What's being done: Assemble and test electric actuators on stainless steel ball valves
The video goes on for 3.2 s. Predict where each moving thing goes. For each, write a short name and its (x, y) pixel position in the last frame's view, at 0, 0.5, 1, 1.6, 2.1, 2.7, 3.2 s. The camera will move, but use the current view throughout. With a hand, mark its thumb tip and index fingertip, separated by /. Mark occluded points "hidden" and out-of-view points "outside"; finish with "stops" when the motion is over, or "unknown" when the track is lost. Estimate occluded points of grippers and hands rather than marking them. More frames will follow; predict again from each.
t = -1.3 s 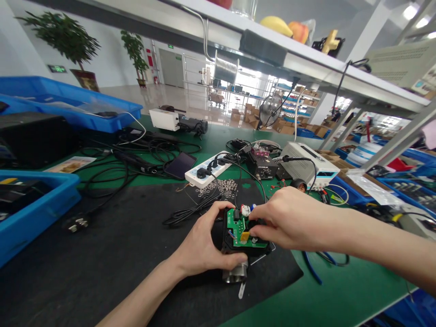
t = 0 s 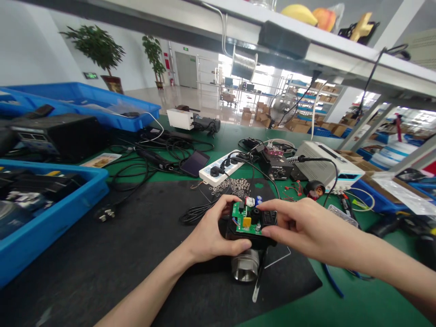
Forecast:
black actuator with green circuit board on steel ball valve: (248, 233) (253, 242) (253, 243) (251, 241) (252, 241) (260, 239) (234, 222)
left hand: (249, 245)/(244, 205) (254, 261)/(250, 211) (254, 261)/(250, 212) (252, 263)/(249, 210) (254, 262)/(250, 212) (263, 259)/(249, 209) (223, 207)/(228, 194)
right hand: (266, 230)/(256, 212) (278, 233)/(278, 234) (274, 234)/(279, 233) (273, 233)/(274, 230) (276, 235)/(280, 237) (290, 234)/(285, 222) (250, 243)/(254, 203)

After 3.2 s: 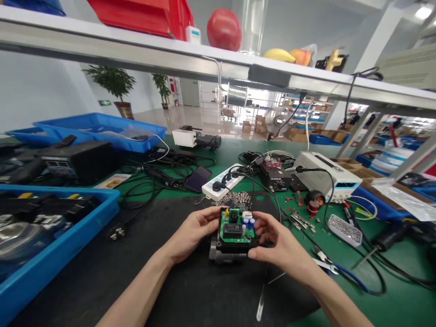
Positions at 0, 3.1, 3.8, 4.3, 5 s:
black actuator with green circuit board on steel ball valve: (235, 235) (212, 249) stops
thin silver hex key: (277, 277) (258, 243) (243, 250) (240, 247) (241, 247)
left hand: (224, 221)/(230, 208) (212, 285)/(212, 224) (212, 285)/(211, 224) (211, 285)/(210, 224) (212, 284)/(208, 218)
right hand: (251, 256)/(254, 216) (277, 257)/(275, 251) (256, 260)/(256, 259) (255, 256)/(252, 255) (253, 256)/(256, 257)

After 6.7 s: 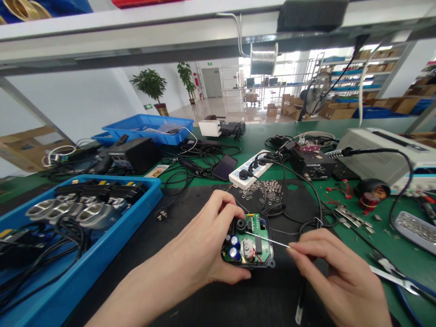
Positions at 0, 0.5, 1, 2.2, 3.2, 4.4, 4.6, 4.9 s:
left hand: (240, 273)/(244, 221) (241, 276)/(245, 221) (244, 275)/(247, 222) (243, 273)/(247, 221) (243, 272)/(246, 221) (245, 270)/(249, 221) (247, 270)/(253, 223) (247, 268)/(254, 224)
right hand: (295, 254)/(293, 254) (294, 247)/(292, 244) (297, 248)/(295, 244) (292, 235)/(288, 235) (294, 239)/(288, 236) (298, 234)/(302, 246) (299, 236)/(292, 245) (290, 248)/(282, 244)

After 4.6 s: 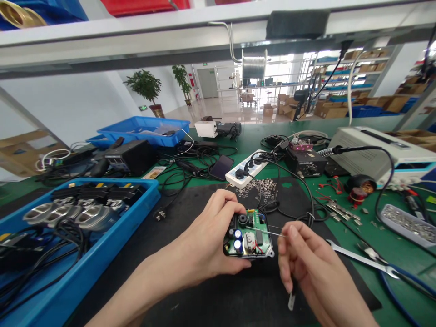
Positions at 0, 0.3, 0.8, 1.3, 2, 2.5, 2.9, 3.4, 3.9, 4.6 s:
black actuator with green circuit board on steel ball valve: (247, 234) (247, 235) (246, 235) (242, 236) (246, 255) (251, 285) (259, 298) (275, 312) (267, 309) (257, 284)
thin silver hex key: (268, 233) (266, 232) (266, 232) (283, 231) (289, 257) stops
left hand: (242, 261)/(246, 218) (242, 260)/(247, 219) (242, 260)/(246, 217) (242, 258)/(242, 216) (249, 267)/(229, 224) outside/(238, 237) (261, 304)/(237, 255) (261, 314)/(252, 271) (259, 311)/(246, 269) (265, 301)/(234, 246)
right hand: (288, 228)/(282, 237) (280, 240)/(274, 237) (285, 243)/(278, 239) (304, 244)/(296, 236) (271, 285)/(283, 233) (272, 310)/(266, 234) (277, 304)/(269, 285) (296, 317)/(285, 311) (280, 317)/(284, 317) (270, 285)/(281, 301)

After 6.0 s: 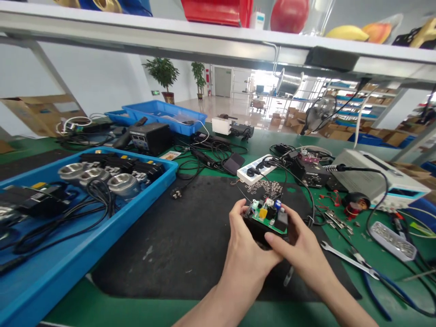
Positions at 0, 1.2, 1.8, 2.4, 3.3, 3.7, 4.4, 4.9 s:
black actuator with green circuit board on steel ball valve: (266, 226) (270, 223) (273, 222) (275, 222) (280, 228) stops
left hand: (277, 245)/(243, 202) (254, 167)/(247, 165) (256, 171)/(248, 167) (281, 154)/(274, 157) (284, 215)/(276, 207) (280, 213)/(274, 208) stops
right hand: (268, 232)/(277, 205) (280, 213)/(286, 202) (284, 211)/(287, 203) (283, 216)/(288, 203) (290, 213)/(293, 202) (289, 209)/(288, 203) stops

